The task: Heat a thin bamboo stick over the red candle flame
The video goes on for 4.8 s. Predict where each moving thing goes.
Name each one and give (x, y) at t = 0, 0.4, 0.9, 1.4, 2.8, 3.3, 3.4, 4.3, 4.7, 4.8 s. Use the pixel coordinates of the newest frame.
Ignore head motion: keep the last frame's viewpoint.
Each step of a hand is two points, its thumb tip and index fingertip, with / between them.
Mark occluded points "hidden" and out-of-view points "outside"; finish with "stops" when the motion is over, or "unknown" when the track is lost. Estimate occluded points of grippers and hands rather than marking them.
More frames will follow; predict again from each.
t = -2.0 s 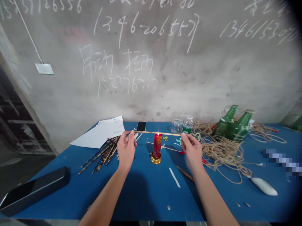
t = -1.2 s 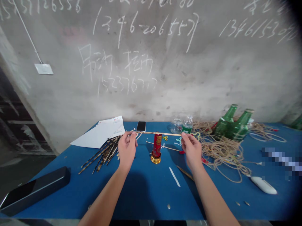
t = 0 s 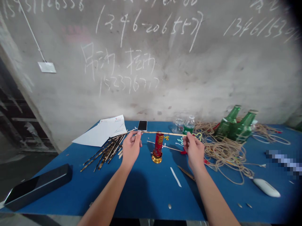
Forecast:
thin scorched bamboo stick: (161, 133) (165, 134) (168, 134) (169, 134) (174, 134) (176, 134) (177, 134) (181, 134) stops
right hand: (188, 132)/(183, 139) (191, 132)/(188, 140) (192, 132)/(191, 140) (193, 132)/(192, 140) (197, 134)/(196, 140) (198, 134)/(199, 140) (199, 134)/(199, 140) (202, 136)/(204, 142) stops

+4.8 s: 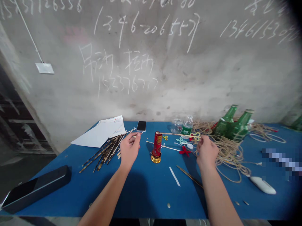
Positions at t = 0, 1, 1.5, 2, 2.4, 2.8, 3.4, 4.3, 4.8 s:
thin scorched bamboo stick: (181, 134) (183, 134) (174, 133) (167, 135) stops
right hand: (201, 135)/(202, 141) (203, 135)/(204, 141) (194, 134)/(194, 140) (190, 132)/(189, 140) stops

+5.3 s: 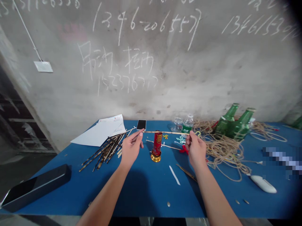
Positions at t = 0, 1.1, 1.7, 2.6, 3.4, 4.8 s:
thin scorched bamboo stick: (166, 132) (168, 132) (169, 133) (169, 132) (172, 133) (174, 133)
right hand: (190, 130)/(187, 139) (192, 130)/(190, 140) (192, 131)/(192, 139) (193, 132)/(193, 140) (195, 132)/(195, 140) (197, 132)/(198, 141)

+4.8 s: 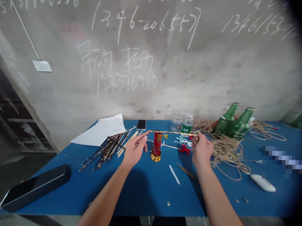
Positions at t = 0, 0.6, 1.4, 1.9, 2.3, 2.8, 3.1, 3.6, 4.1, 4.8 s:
thin scorched bamboo stick: (174, 132) (175, 133) (176, 133) (173, 132) (170, 132) (168, 132) (167, 132) (166, 132) (164, 132) (162, 131)
left hand: (147, 136)/(149, 130) (149, 138)/(151, 131) (149, 138)/(151, 131) (146, 136)/(148, 130) (144, 135)/(146, 130) (142, 134)/(145, 130) (142, 134)/(144, 130) (140, 134)/(144, 130) (139, 133)/(142, 130) (137, 133)/(141, 130)
right hand: (197, 132)/(198, 141) (199, 132)/(200, 141) (200, 131)/(200, 141) (197, 131)/(197, 141) (194, 131)/(194, 140) (192, 130)/(191, 138) (192, 130)/(191, 139) (191, 130)/(190, 140) (190, 130)/(189, 140) (189, 130)/(187, 140)

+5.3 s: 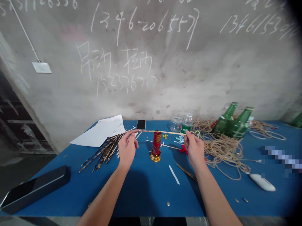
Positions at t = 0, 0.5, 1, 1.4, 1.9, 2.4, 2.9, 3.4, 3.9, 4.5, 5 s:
thin scorched bamboo stick: (159, 131) (159, 131) (158, 131) (160, 131) (165, 132) (168, 132) (169, 132) (171, 133) (173, 133) stops
left hand: (134, 133)/(139, 131) (134, 132)/(138, 131) (133, 133)/(137, 131) (135, 133)/(140, 130) (138, 134)/(142, 131) (141, 135)/(144, 131) (142, 136)/(145, 131) (145, 137)/(147, 131) (147, 138)/(148, 131) (149, 139)/(150, 131) (150, 140)/(151, 131)
right hand: (186, 131)/(185, 140) (185, 131)/(185, 141) (186, 131)/(184, 141) (187, 131)/(186, 141) (189, 131)/(190, 141) (191, 131)/(192, 141) (192, 132)/(194, 142) (194, 133)/(196, 142) (196, 133)/(197, 141) (197, 133)/(199, 141) (198, 133)/(201, 142)

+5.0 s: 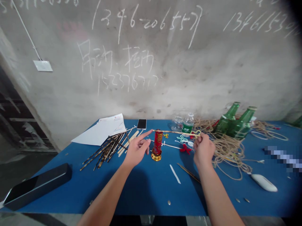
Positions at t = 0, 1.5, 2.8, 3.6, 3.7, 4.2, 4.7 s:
thin scorched bamboo stick: (176, 132) (170, 132) stops
left hand: (151, 139)/(152, 130) (144, 134)/(145, 129) (145, 135)/(146, 129) stops
right hand: (200, 132)/(202, 141) (195, 129)/(195, 143) (194, 130)/(195, 142) (194, 131)/(196, 142) (194, 131)/(196, 142) stops

